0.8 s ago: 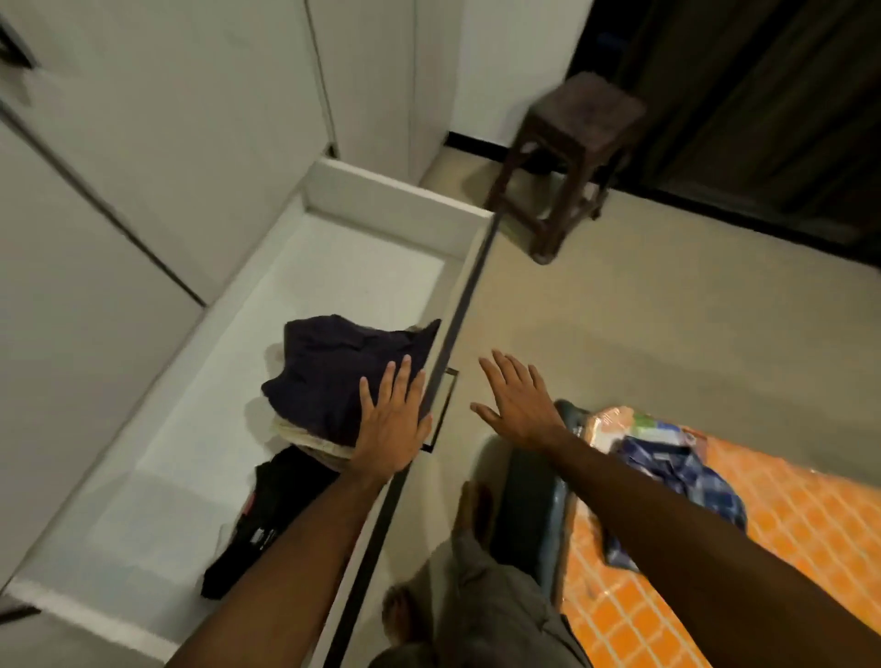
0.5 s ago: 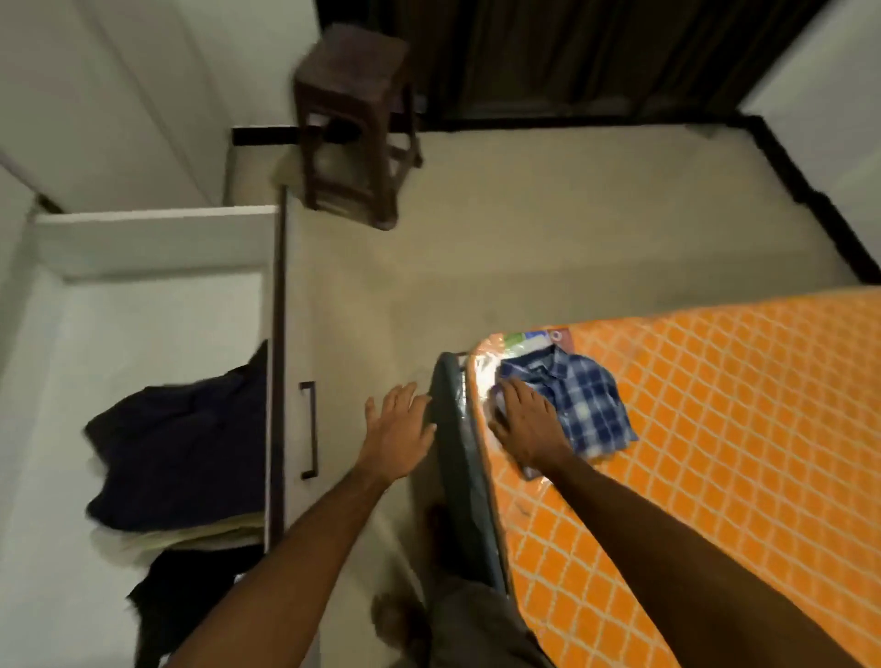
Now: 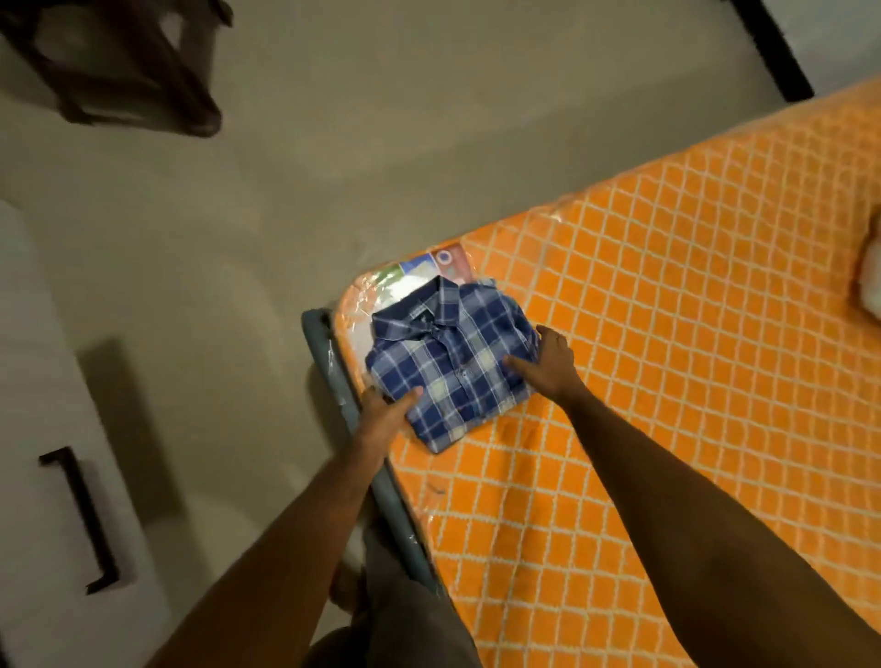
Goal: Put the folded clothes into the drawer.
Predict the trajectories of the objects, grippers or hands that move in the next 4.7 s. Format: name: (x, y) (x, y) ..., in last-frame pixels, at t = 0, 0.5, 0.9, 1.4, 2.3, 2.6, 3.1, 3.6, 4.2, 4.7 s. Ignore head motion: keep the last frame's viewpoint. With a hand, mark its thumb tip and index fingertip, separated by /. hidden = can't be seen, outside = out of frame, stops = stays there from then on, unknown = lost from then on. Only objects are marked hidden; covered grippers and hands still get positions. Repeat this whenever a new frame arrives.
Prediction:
folded blue plaid shirt: (450, 361) (457, 360) (454, 362) (289, 336) outside outside outside stops
white drawer with black handle: (55, 510) (55, 510) (55, 510) (55, 510) (55, 510) (55, 510) (55, 510) (77, 508) (17, 542) outside
left hand: (428, 393)/(401, 384) (427, 367)/(405, 367) (433, 343)/(419, 342) (177, 316)/(213, 320) outside outside outside outside outside outside
right hand: (496, 360)/(528, 339) (492, 350)/(498, 337) (501, 349)/(500, 344) (385, 323)/(362, 337) outside outside outside outside outside outside

